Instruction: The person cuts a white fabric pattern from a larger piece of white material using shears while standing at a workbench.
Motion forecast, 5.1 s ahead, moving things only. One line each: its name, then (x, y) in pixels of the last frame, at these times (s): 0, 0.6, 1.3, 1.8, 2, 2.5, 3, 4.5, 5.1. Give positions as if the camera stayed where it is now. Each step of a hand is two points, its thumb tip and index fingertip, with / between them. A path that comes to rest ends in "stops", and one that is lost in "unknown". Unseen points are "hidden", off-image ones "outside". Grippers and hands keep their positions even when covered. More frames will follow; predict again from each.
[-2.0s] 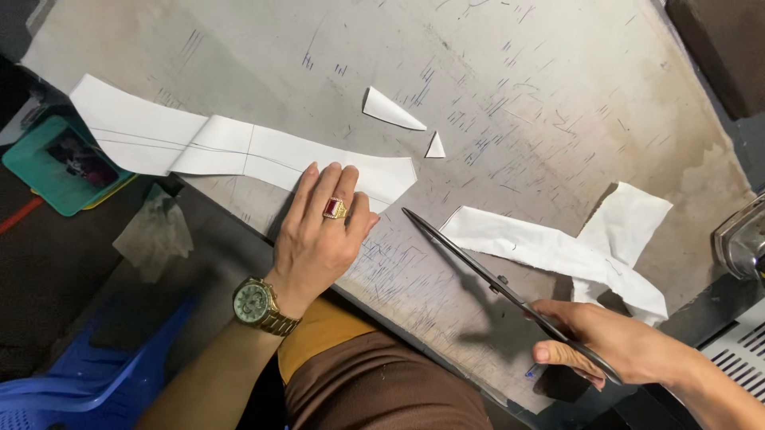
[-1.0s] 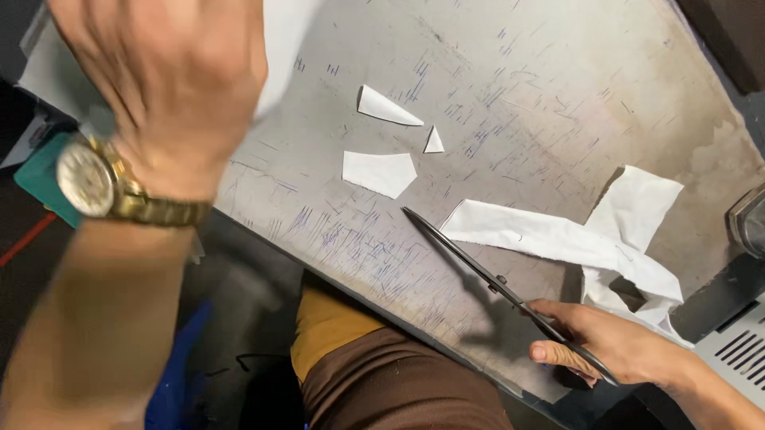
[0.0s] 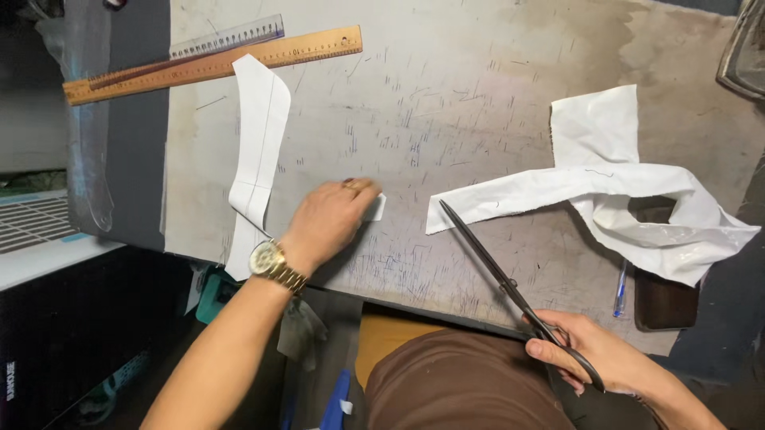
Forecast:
large black tailor shears: (509, 288) (447, 298) (389, 321) (391, 310) (400, 317) (436, 291) (407, 181) (406, 199) (402, 200)
small white five-sided fabric piece: (375, 208) (360, 207) (358, 208) (360, 207) (371, 212) (364, 219) (364, 217) stops
left hand: (355, 212)/(370, 198) (323, 195)/(347, 187) (316, 185)/(332, 191) (331, 202)/(337, 200) (370, 202)/(385, 187) (340, 223)/(329, 203) (347, 253)/(354, 218) (345, 228)/(354, 215) (340, 225)/(350, 213)
right hand: (523, 349)/(512, 339) (461, 351)/(464, 347) (377, 371)/(391, 384) (375, 357)/(377, 367) (383, 367)/(383, 371) (414, 340)/(426, 336) (386, 230)/(408, 213) (372, 238)/(397, 225) (373, 240)/(394, 228)

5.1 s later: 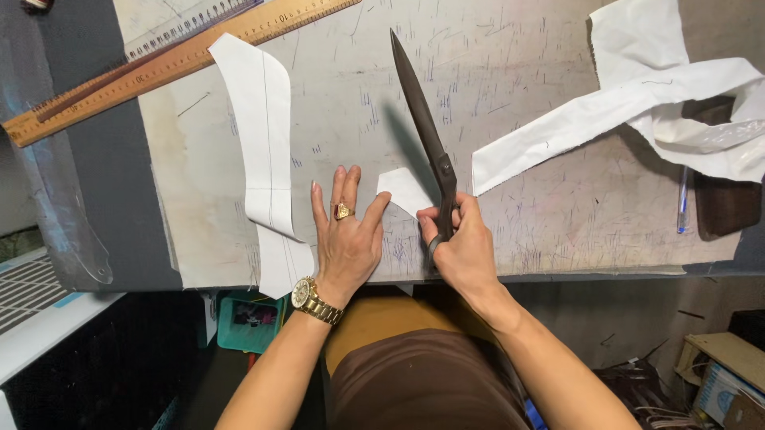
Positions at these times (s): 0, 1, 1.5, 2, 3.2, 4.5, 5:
large black tailor shears: (443, 167) (452, 191) (451, 326) (416, 286) (418, 277) (434, 263) (470, 257)
left hand: (379, 212)/(388, 195) (359, 196)/(366, 189) (379, 187)/(379, 184) (378, 187)/(377, 182) stops
right hand: (422, 219)/(441, 200) (432, 257)/(445, 232) (447, 382)/(446, 394) (404, 341)/(400, 326) (415, 334)/(419, 337) (440, 317)/(452, 320) (478, 312)/(493, 321)

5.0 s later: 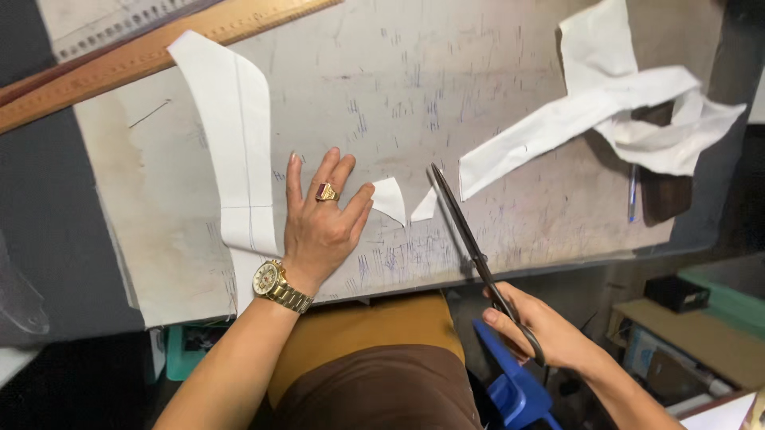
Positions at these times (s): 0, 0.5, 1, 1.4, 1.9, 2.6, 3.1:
large black tailor shears: (479, 260) (517, 191) (483, 156) (483, 154) (480, 154) (455, 33) (477, 31)
small white five-sided fabric piece: (388, 198) (391, 199) (395, 191) (396, 190) (394, 190) (396, 198) (314, 267)
curved tapered white offcut: (424, 207) (424, 207) (424, 207) (424, 207) (424, 207) (424, 207) (425, 371)
tiny narrow white strip: hidden hidden hidden (383, 175) (383, 175) (383, 175) (377, 344)
left hand: (367, 194)/(369, 188) (395, 211)/(378, 201) (394, 205)/(373, 194) (392, 205)/(373, 194) (391, 204)/(372, 194) (382, 192)/(379, 206) (302, 274)/(303, 283)
right hand: (481, 312)/(492, 319) (569, 226)/(569, 209) (553, 185)/(526, 151) (553, 189)/(529, 147) (551, 187)/(527, 148) (520, 78)/(500, 40) (443, 359)/(418, 341)

